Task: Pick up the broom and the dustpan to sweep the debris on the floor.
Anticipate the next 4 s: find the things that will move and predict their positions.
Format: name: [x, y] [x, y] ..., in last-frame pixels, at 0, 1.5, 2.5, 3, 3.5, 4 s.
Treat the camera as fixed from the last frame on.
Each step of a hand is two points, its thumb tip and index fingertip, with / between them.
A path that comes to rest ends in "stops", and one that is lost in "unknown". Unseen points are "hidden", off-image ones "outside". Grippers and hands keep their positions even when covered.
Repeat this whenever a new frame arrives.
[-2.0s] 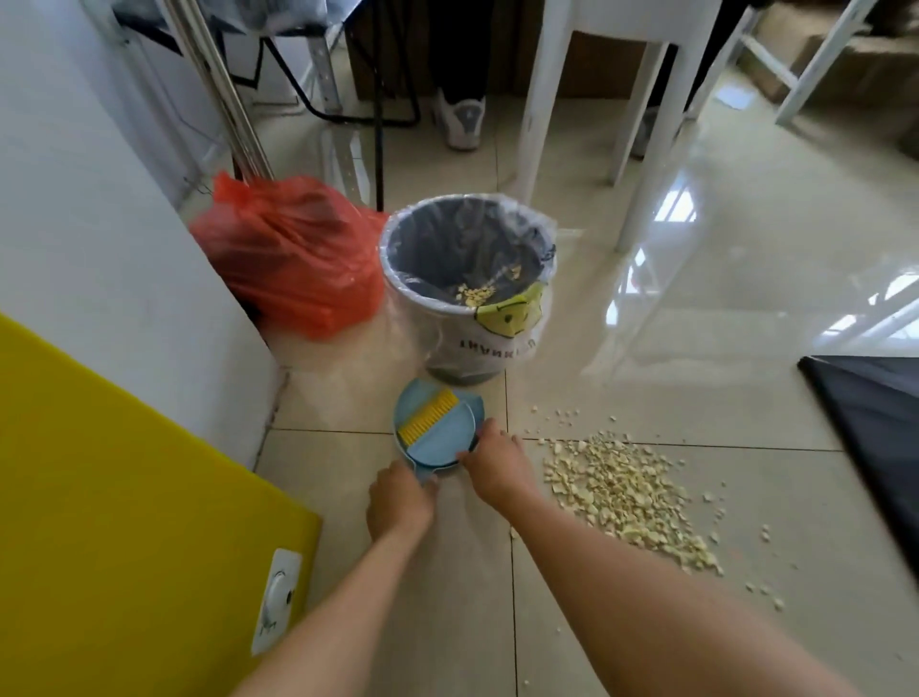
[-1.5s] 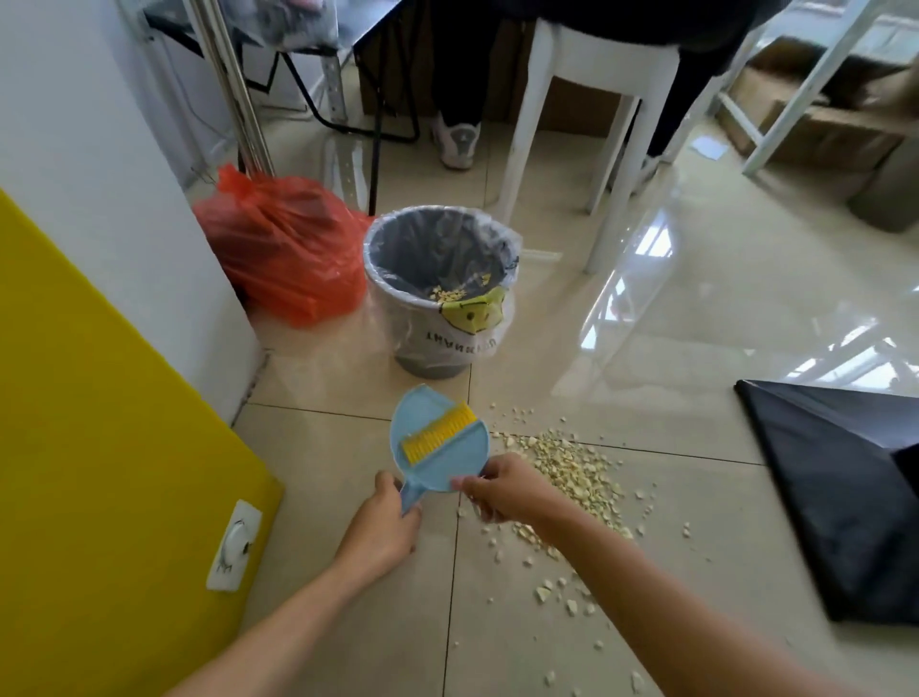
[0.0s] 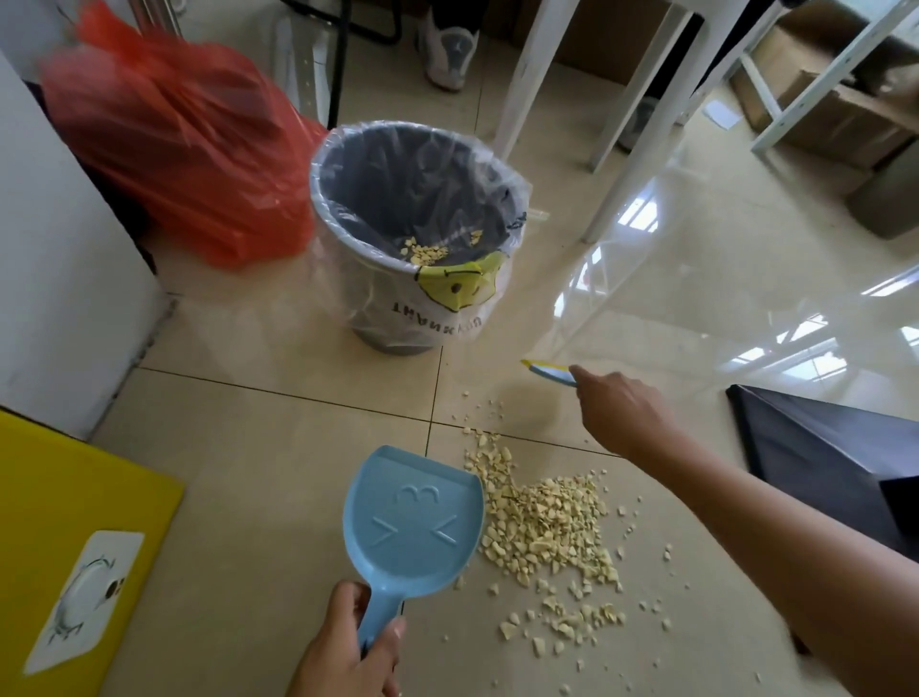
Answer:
blue plastic dustpan: [412, 523] [459, 512] [466, 520] [487, 534] [508, 546] [590, 578]
small blue hand broom with yellow bristles: [550, 372] [638, 487] [710, 471] [641, 583] [704, 435] [803, 584]
left hand: [397, 628]/[382, 614] [433, 611]/[420, 594] [442, 623]/[429, 607] [460, 639]/[447, 617] [474, 655]/[462, 628] [534, 684]/[531, 650]
right hand: [591, 388]/[575, 370] [687, 526]/[653, 486] [763, 516]/[737, 493] [679, 628]/[649, 587] [729, 478]/[713, 472] [842, 630]/[819, 625]

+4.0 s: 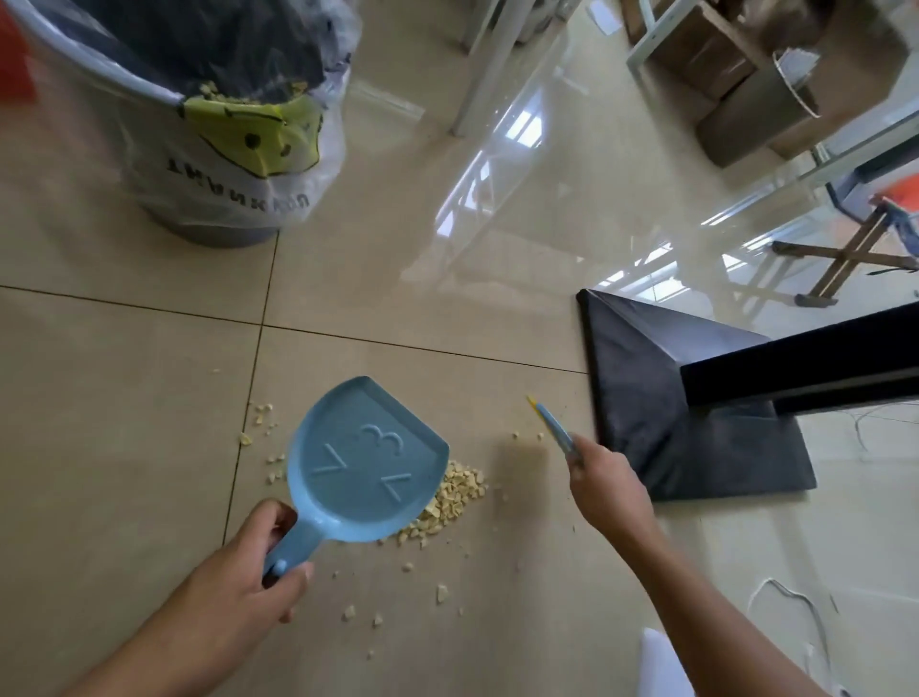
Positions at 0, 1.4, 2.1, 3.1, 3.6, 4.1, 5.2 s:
blue plastic dustpan: [365, 463] [310, 503] [294, 516] [274, 488] [215, 410] [179, 433] [170, 437]
small blue hand broom with yellow bristles: [553, 425] [583, 504] outside [449, 644] [364, 523] [253, 574] [371, 456]
left hand: [306, 574]/[302, 545] [227, 601]/[218, 577] [211, 601]/[197, 583] [166, 564]/[173, 547] [93, 485]/[99, 471] [66, 508]/[62, 501] [76, 510]/[58, 514]
right hand: [580, 453]/[568, 454] [593, 544]/[593, 543] outside [482, 625]/[479, 607] [411, 486]/[406, 497] [300, 556]/[305, 553] [403, 469]/[396, 488]

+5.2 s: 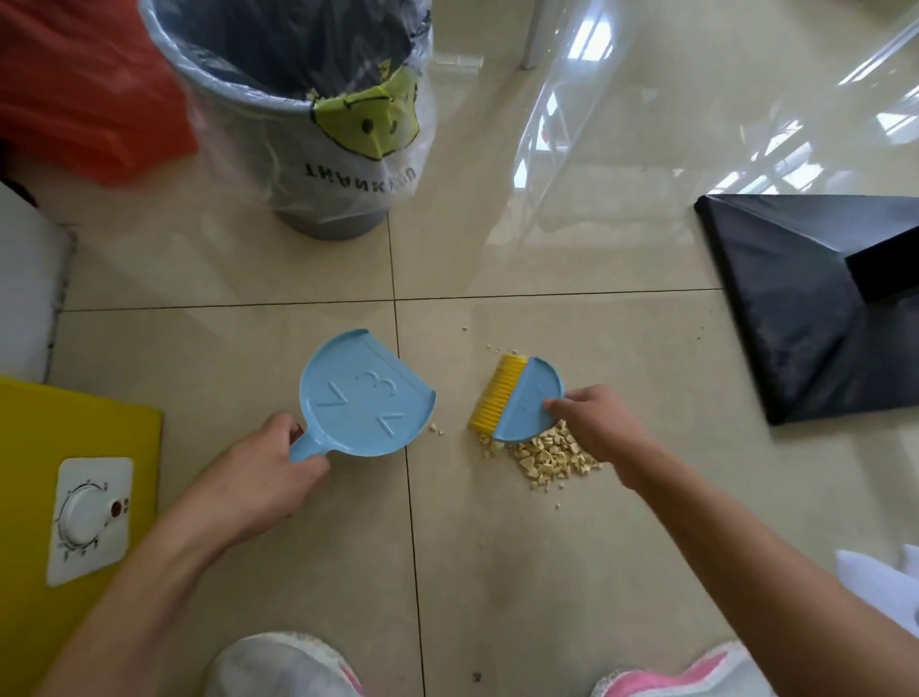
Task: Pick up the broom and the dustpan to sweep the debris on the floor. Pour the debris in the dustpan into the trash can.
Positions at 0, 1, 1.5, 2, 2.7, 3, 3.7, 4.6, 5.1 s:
blue plastic dustpan: [363, 395] [359, 386] [400, 432] [482, 423] [458, 442] [466, 442] [420, 299] outside [298, 99]
small blue hand broom with yellow bristles: [518, 398] [454, 327] [588, 357] [514, 374] [583, 391] [479, 413] [512, 223] outside [409, 91]
left hand: [316, 456]/[305, 460] [314, 451]/[308, 450] [357, 474]/[351, 456] [450, 442]/[434, 456] [429, 460]/[410, 463] [452, 454]/[426, 458] [354, 337]/[368, 329] [230, 59]/[233, 42] [243, 152]/[237, 110]
right hand: [551, 407]/[547, 425] [488, 338]/[487, 347] [624, 376]/[616, 381] [548, 402]/[540, 398] [613, 416]/[605, 418] [512, 459]/[504, 451] [557, 262]/[539, 282] [420, 2]/[413, 18] [470, 111]/[476, 121]

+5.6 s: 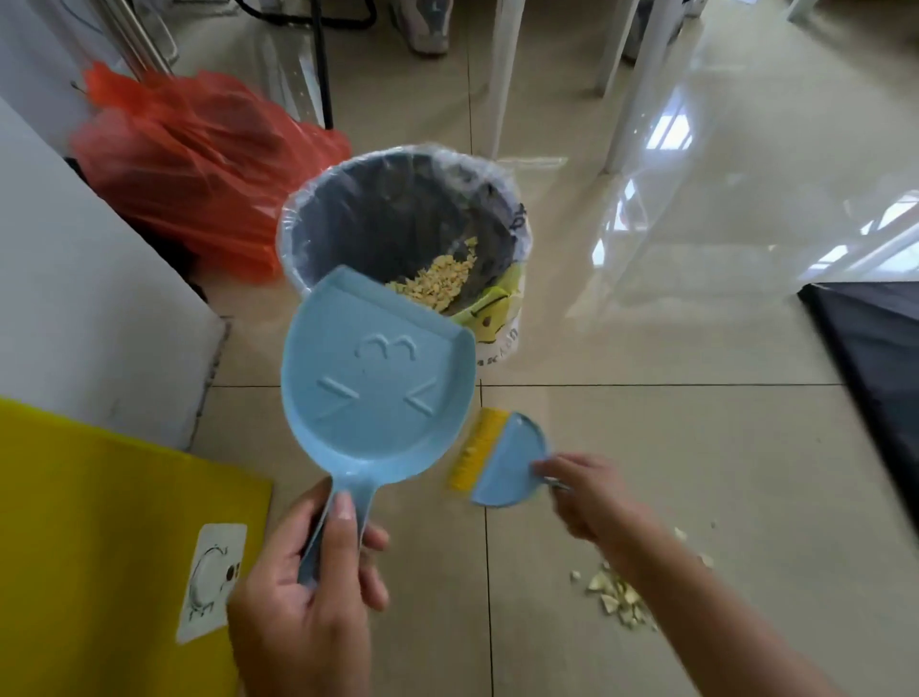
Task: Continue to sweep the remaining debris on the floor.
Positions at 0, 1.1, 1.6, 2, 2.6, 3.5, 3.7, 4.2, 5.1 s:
blue plastic dustpan: [376, 378] [423, 557] [410, 539] [375, 524] [354, 508] [422, 427] [489, 460] [506, 554] [533, 564]
small blue hand broom with yellow bristles: [498, 457] [507, 367] [582, 500] [418, 386] [535, 470] [594, 529] [653, 576] [735, 513] [664, 522]
left hand: [341, 495]/[367, 481] [400, 649]/[427, 664] [388, 626]/[413, 626] [364, 613]/[384, 620] [345, 597]/[366, 600] [381, 488]/[400, 493] [436, 518]/[456, 522] [444, 607]/[463, 618] [467, 617]/[481, 630]
right hand: [537, 469]/[531, 479] [532, 384]/[535, 394] [617, 531]/[632, 554] [447, 394]/[442, 411] [560, 501]/[557, 525] [632, 563]/[626, 575] [697, 613]/[698, 631] [769, 570]/[757, 558] [709, 591]/[676, 538]

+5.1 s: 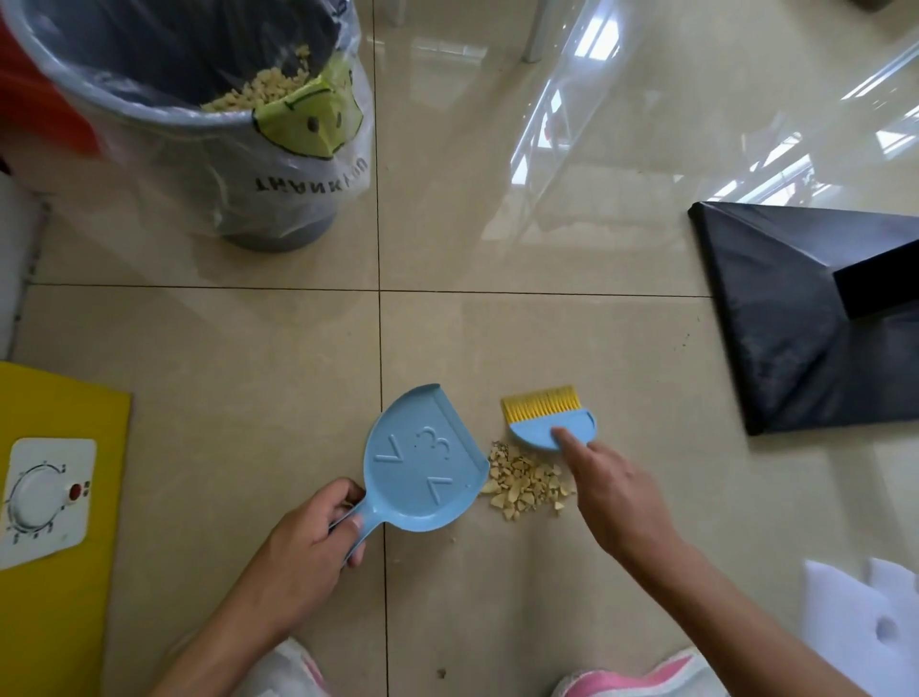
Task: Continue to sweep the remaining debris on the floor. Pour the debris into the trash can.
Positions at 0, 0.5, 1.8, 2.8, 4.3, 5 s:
blue plastic dustpan: [422, 460] [357, 397] [396, 441] [458, 473] [441, 497] outside
small blue hand broom with yellow bristles: [549, 418] [394, 562] [588, 485] [523, 462] [502, 485] outside
left hand: [355, 512]/[369, 522] [307, 469]/[319, 476] [342, 476]/[339, 498] [412, 450]/[398, 469] [392, 485]/[367, 517] [165, 8]/[207, 90]
right hand: [579, 473]/[557, 431] [433, 554]/[439, 580] [623, 505]/[616, 516] [536, 461]/[537, 470] [526, 490]/[509, 479] outside

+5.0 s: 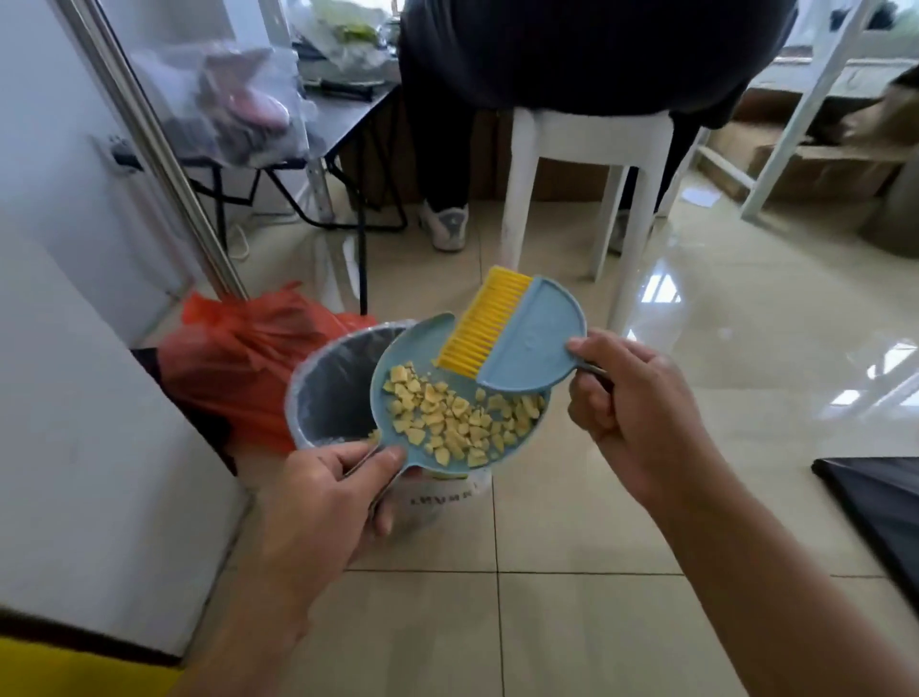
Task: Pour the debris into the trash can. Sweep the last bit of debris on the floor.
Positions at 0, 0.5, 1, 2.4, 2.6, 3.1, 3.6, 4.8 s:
blue plastic dustpan: [452, 398] [354, 370] [365, 363] [507, 656] [505, 664] outside outside outside
small blue hand broom with yellow bristles: [513, 332] [419, 367] [444, 375] outside [625, 695] outside outside outside
left hand: [393, 444]/[406, 483] [312, 419]/[311, 415] [328, 422]/[349, 425] outside outside outside outside outside
right hand: [566, 349]/[557, 348] [455, 364]/[448, 375] [490, 377]/[479, 384] outside outside outside outside outside

